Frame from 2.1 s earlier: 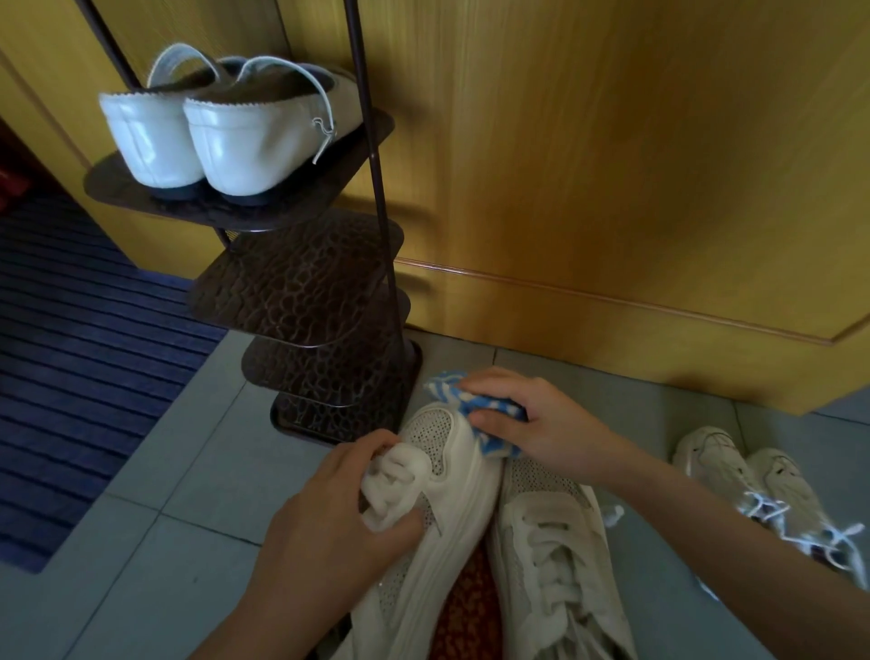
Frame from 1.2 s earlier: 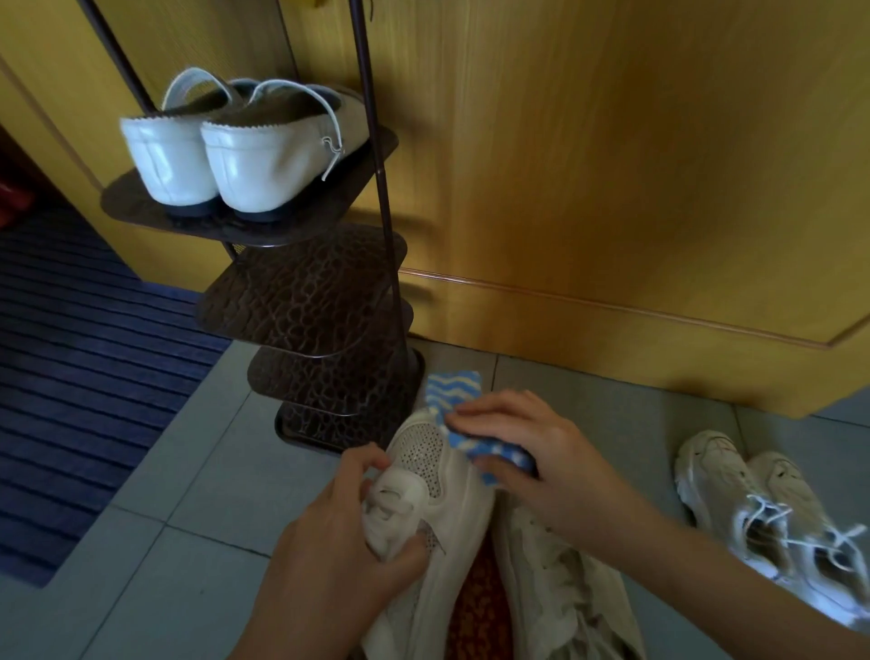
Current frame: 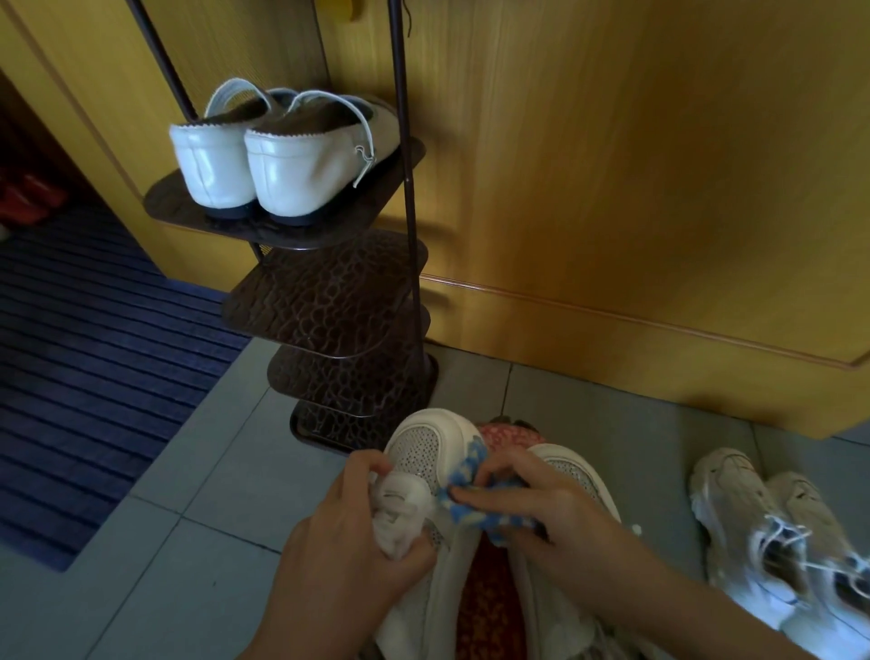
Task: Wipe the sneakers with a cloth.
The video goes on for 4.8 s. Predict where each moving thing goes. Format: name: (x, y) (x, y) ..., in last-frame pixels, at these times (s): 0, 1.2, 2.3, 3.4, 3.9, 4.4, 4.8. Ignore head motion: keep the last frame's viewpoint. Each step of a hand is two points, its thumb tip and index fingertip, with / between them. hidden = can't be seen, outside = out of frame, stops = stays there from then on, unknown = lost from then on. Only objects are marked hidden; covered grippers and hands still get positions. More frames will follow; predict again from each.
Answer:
blue and white zigzag cloth: (481, 493) (456, 428) (499, 443) (497, 455) (498, 456) (501, 452) (495, 443)
white mesh-toe sneaker: (421, 565) (420, 557) (442, 543) (444, 547) (443, 572) (427, 591) (430, 583)
left hand: (437, 541)/(400, 472) (446, 540)/(410, 475) (482, 527)/(438, 463) (481, 530)/(440, 466) (476, 524)/(427, 434) (494, 515)/(434, 436) (489, 515)/(434, 421)
right hand: (481, 517)/(433, 489) (428, 394)/(405, 402) (460, 418)/(455, 423) (465, 418)/(462, 431) (466, 417)/(462, 426) (468, 414)/(465, 424) (457, 410)/(454, 416)

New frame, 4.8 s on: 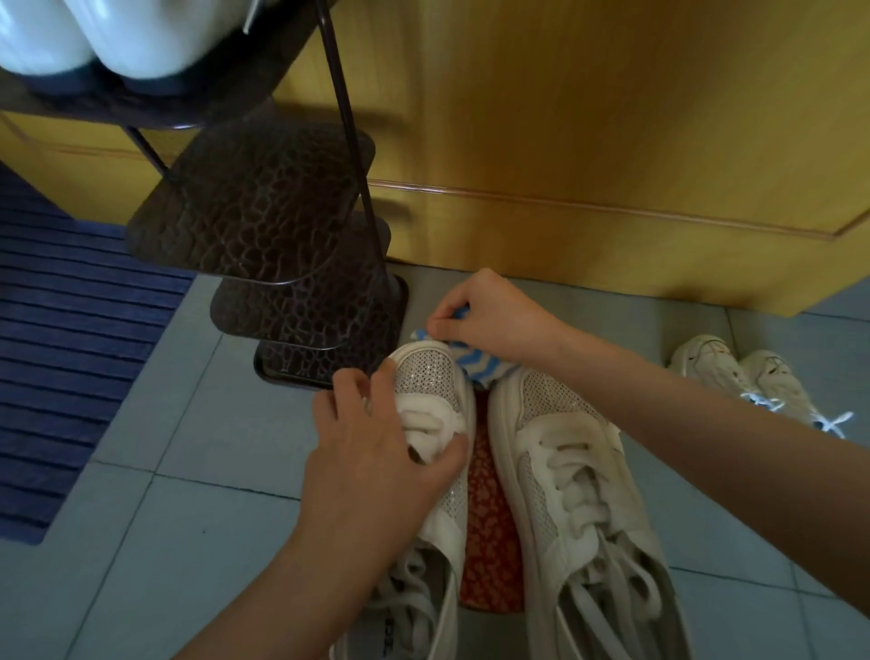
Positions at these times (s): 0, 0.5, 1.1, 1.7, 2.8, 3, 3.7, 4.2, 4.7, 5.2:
blue and white zigzag cloth: (474, 359) (475, 362) (473, 353) (484, 351) (456, 385) (464, 407) (477, 588) (468, 552) outside (461, 619)
white mesh-toe sneaker: (415, 517) (423, 512) (422, 507) (425, 506) (406, 553) (405, 550) (405, 557) (405, 607) (408, 650) (400, 659)
left hand: (473, 438)/(401, 343) (467, 436)/(395, 370) (460, 439)/(397, 370) (462, 442)/(396, 362) (459, 427)/(388, 353) (457, 427)/(387, 354) (462, 435)/(390, 363) (508, 616)/(396, 451) (443, 619)/(410, 524) (433, 623)/(395, 543)
right hand: (428, 328)/(425, 335) (433, 328)/(430, 335) (419, 339)/(411, 339) (436, 338)/(423, 336) (469, 420)/(445, 348) (472, 457)/(456, 375) (475, 586)/(462, 504) (458, 576)/(449, 500) outside/(444, 606) outside/(429, 602)

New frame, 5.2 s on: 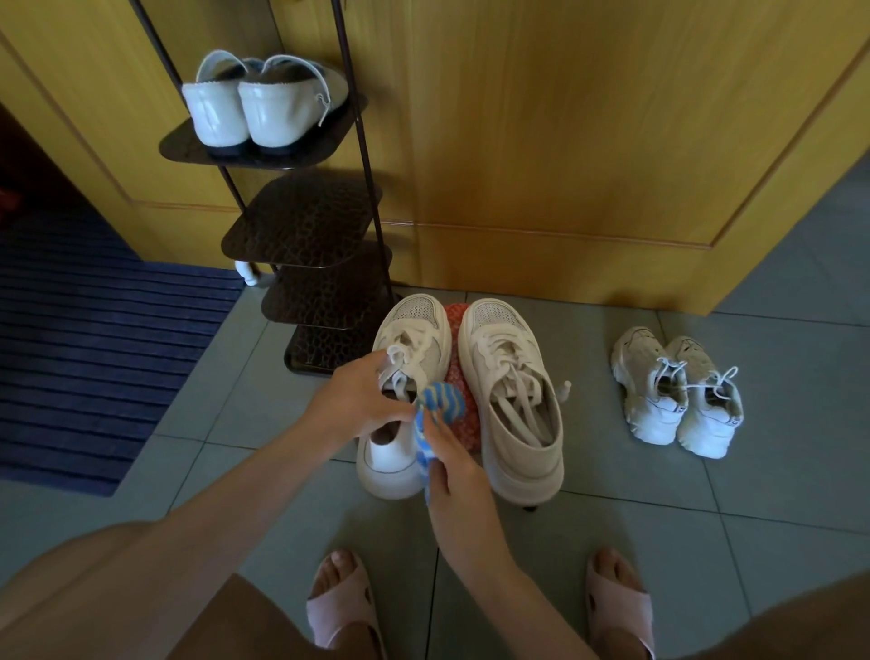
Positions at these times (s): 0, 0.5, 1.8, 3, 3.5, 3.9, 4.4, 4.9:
blue and white zigzag cloth: (436, 416) (448, 466) (415, 459) (379, 509) (378, 444) (390, 456) (378, 417) (368, 394)
left hand: (420, 413)/(399, 383) (406, 407)/(391, 384) (376, 415)/(386, 421) (377, 490)/(378, 469) (384, 458)/(369, 429) (398, 480)/(387, 450) (371, 419)/(369, 402) (360, 387)/(359, 375)
right hand: (429, 459)/(418, 408) (453, 465)/(442, 420) (419, 494)/(430, 431) (386, 512)/(356, 465) (407, 448)/(403, 433) (412, 443)/(406, 443) (410, 445)/(409, 443) (419, 446)/(423, 454)

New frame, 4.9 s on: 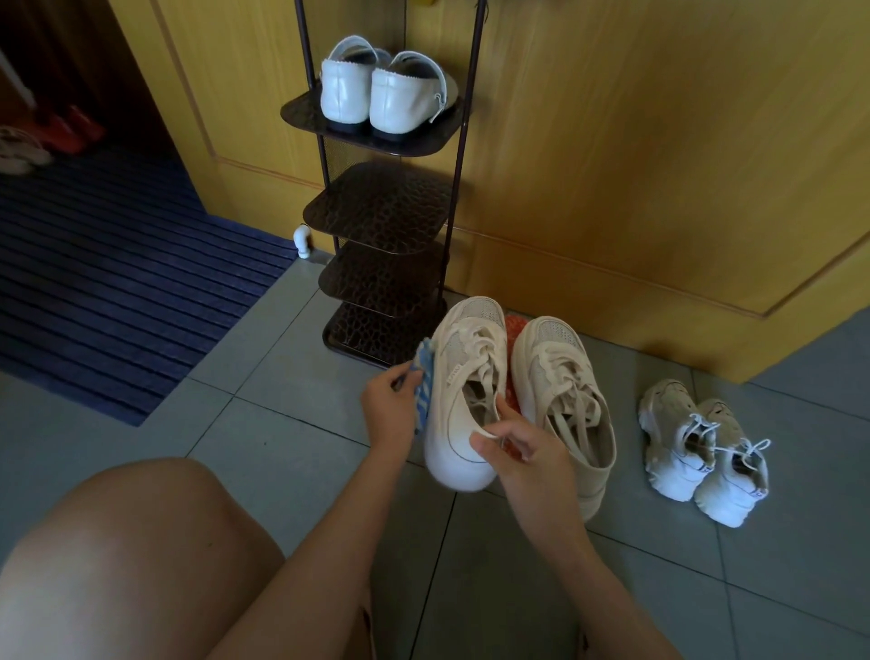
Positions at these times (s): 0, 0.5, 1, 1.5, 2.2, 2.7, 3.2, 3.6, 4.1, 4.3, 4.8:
blue and white zigzag cloth: (423, 381) (432, 367) (416, 417) (426, 369) (420, 462) (430, 369) (424, 422) (419, 466) (478, 347) (460, 284) (423, 334)
left hand: (417, 373)/(416, 362) (426, 386)/(436, 360) (405, 400)/(404, 384) (416, 365)/(417, 349) (414, 446)/(421, 435) (423, 372)/(425, 352) (423, 431)/(419, 408) (412, 444)/(415, 432) (430, 333)/(450, 331) (453, 369)/(427, 354) (447, 380)/(430, 362)
right hand: (476, 440)/(477, 448) (465, 439)/(469, 448) (468, 441)/(472, 450) (472, 442)/(478, 456) (470, 438)/(475, 450) (470, 440)/(482, 458) (466, 440)/(467, 439) (471, 435)/(471, 414) (462, 348)/(470, 318) (452, 285)/(452, 272) (425, 327)/(421, 333)

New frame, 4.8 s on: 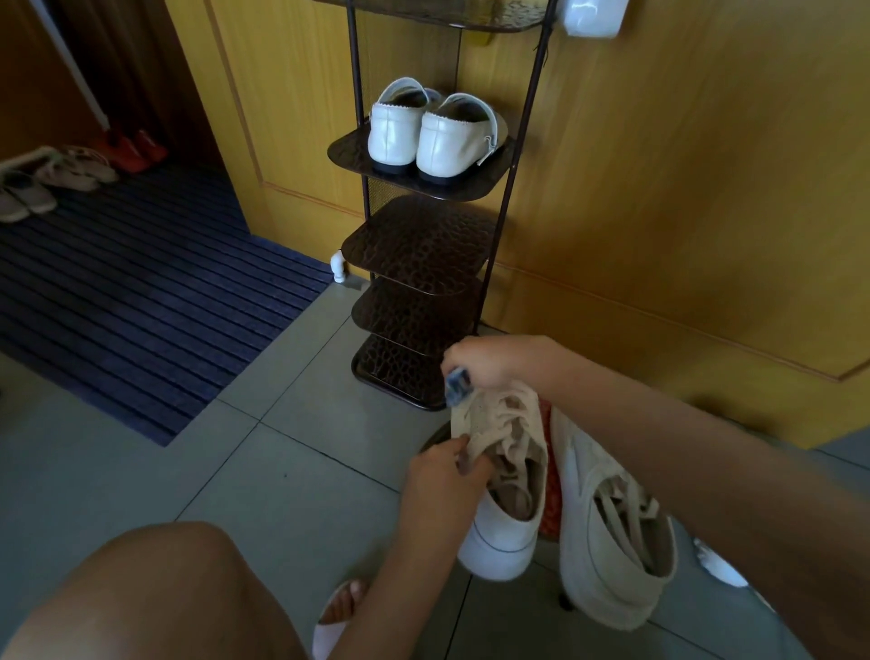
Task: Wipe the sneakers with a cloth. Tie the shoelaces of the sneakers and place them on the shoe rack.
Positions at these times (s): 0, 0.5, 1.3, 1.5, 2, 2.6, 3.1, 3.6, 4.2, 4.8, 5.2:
blue and white zigzag cloth: (457, 385) (521, 364) (601, 405) (597, 400) (690, 478) (688, 597) (652, 599) (630, 589) stops
white shoelace: (625, 501) (625, 501) (625, 501) (625, 501) (625, 501) (625, 501) (625, 501) (625, 501) (625, 501) (658, 456) (658, 397)
left hand: (482, 446)/(463, 420) (483, 439)/(465, 415) (495, 441)/(487, 421) (496, 446)/(482, 420) (657, 451)/(676, 422) (666, 570)/(673, 553) (657, 580)/(649, 564) (787, 568)/(802, 577) (601, 452)/(622, 460) (661, 475)/(676, 456) (641, 408)/(641, 412)
right hand: (459, 377)/(454, 382) (534, 370)/(530, 372) (623, 415)/(592, 399) (625, 403)/(588, 385) (721, 489)/(696, 464) (705, 611)/(692, 587) (661, 615)/(661, 598) (781, 520)/(753, 489) (633, 511)/(653, 506) (680, 431)/(672, 442) (722, 384)/(691, 393)

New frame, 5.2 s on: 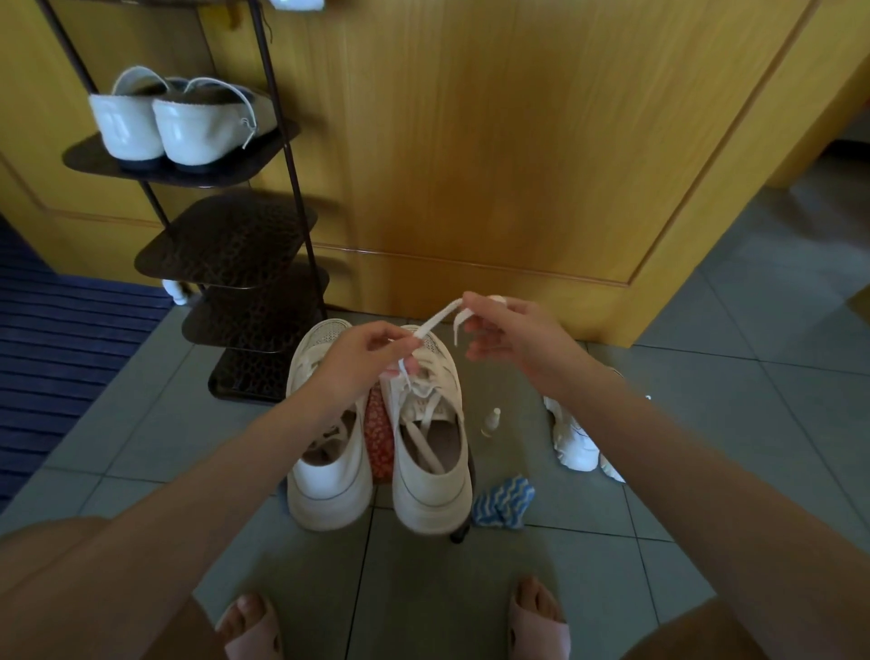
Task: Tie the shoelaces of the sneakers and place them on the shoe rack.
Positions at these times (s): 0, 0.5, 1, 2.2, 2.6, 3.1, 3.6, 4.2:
white shoelace: (432, 327) (405, 376) (426, 360) (415, 332) (419, 347) (417, 359) (421, 363) (424, 355)
left hand: (416, 338)/(420, 342) (403, 337)/(408, 343) (413, 346)/(419, 348) (384, 310)/(413, 323) (435, 334)/(437, 348) (430, 345)/(431, 345) (421, 347)/(424, 337) (410, 342)/(411, 334)
right hand: (461, 300)/(455, 315) (437, 416)/(415, 411) (445, 324)/(441, 335) (431, 328)/(444, 335) (432, 339)/(434, 347) (431, 367)/(428, 371) (432, 367)/(410, 350) (443, 343)/(431, 353)

